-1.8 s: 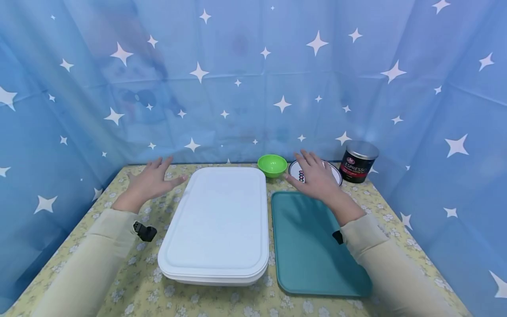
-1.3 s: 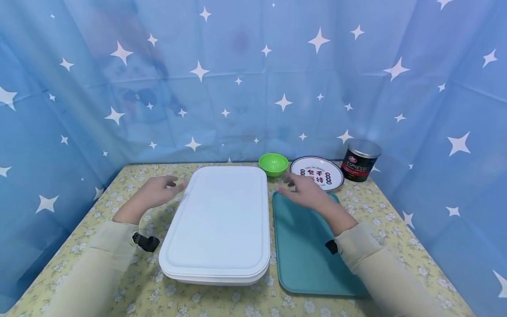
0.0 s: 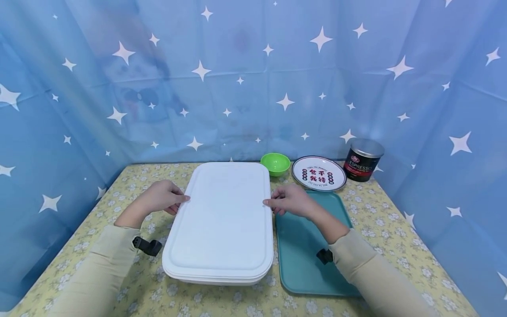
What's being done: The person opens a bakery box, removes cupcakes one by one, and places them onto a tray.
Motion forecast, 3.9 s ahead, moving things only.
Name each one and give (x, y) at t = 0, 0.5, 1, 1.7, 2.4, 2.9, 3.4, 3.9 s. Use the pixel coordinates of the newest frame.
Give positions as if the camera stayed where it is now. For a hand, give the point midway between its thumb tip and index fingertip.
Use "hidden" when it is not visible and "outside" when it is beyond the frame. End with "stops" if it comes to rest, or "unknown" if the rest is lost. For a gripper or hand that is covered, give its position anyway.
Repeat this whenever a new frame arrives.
white plastic box lid: (223, 217) (218, 213) (202, 204) (171, 196) (144, 193) (127, 193) (123, 200) (126, 206)
left hand: (193, 200) (187, 196) (171, 188) (140, 184) (113, 176) (92, 175) (89, 186) (95, 197)
right hand: (273, 204) (268, 199) (252, 189) (222, 181) (198, 186) (184, 185) (176, 192) (177, 194)

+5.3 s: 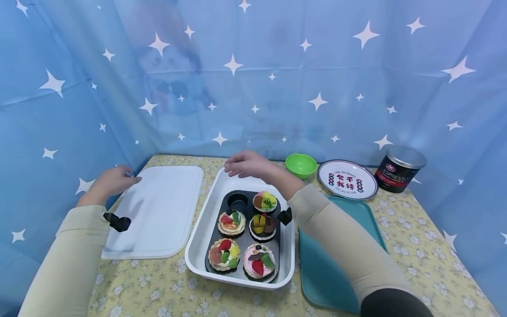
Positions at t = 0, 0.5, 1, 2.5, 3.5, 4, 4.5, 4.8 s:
cupcake with kiwi topping: (265, 203) (265, 203) (265, 203) (266, 205) (279, 190) (309, 179) (319, 189) (314, 196)
left hand: (142, 175) (179, 180) (198, 183) (220, 194) stops
right hand: (231, 167) (268, 182) (277, 189) (272, 204) (282, 193) (313, 180) (323, 189) (317, 199)

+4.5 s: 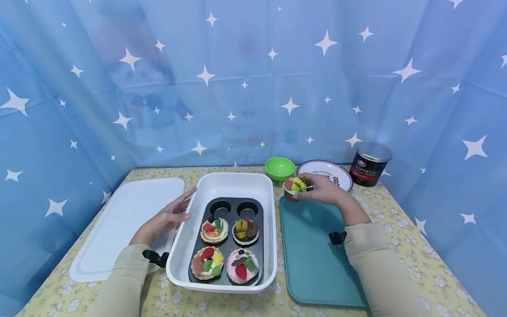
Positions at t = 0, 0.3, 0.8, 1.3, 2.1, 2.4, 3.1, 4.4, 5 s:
cupcake with kiwi topping: (295, 188) (292, 195) stops
right hand: (300, 188) (295, 198) (295, 198) (295, 199) (293, 192) (291, 190) (277, 195) (248, 231) (249, 233)

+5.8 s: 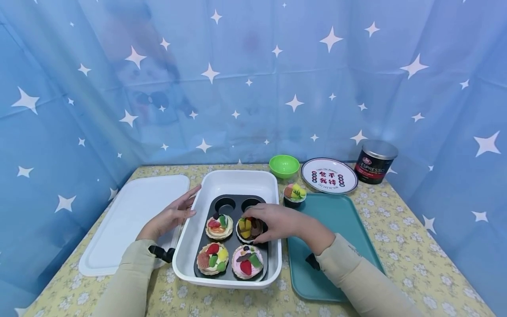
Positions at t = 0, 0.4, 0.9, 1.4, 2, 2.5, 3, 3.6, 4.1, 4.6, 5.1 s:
chocolate cupcake with yellow fruit: (250, 229) (252, 223) (268, 202) (301, 181) (333, 176) (331, 188) (327, 194) stops
right hand: (253, 231) (255, 225) (272, 205) (305, 183) (339, 177) (336, 191) (332, 196) stops

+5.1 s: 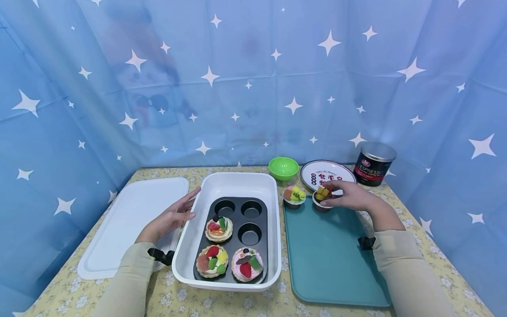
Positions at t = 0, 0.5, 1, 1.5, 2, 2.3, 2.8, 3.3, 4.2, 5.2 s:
cream cupcake with strawberry and leaf: (219, 230) (219, 230) (219, 230) (219, 230) (218, 230) (217, 232) (218, 226) (223, 220) (256, 211) (301, 207)
right hand: (329, 195) (321, 188) (261, 206) (223, 228) (221, 230) (220, 232) (221, 227) (228, 220) (261, 210) (306, 206)

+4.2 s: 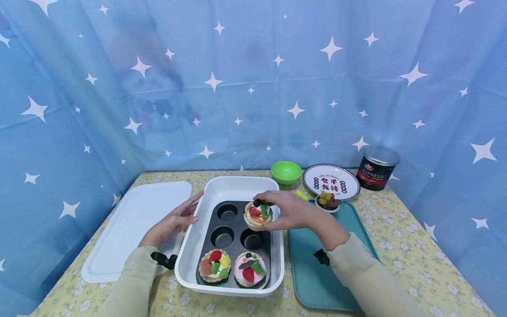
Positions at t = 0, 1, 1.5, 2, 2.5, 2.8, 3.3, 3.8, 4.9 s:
cream cupcake with strawberry and leaf: (258, 215) (304, 211) (306, 219) (305, 224) stops
right hand: (264, 214) (309, 210) (312, 216) (310, 221) (309, 222) (309, 222) (310, 221) (304, 217) (255, 268)

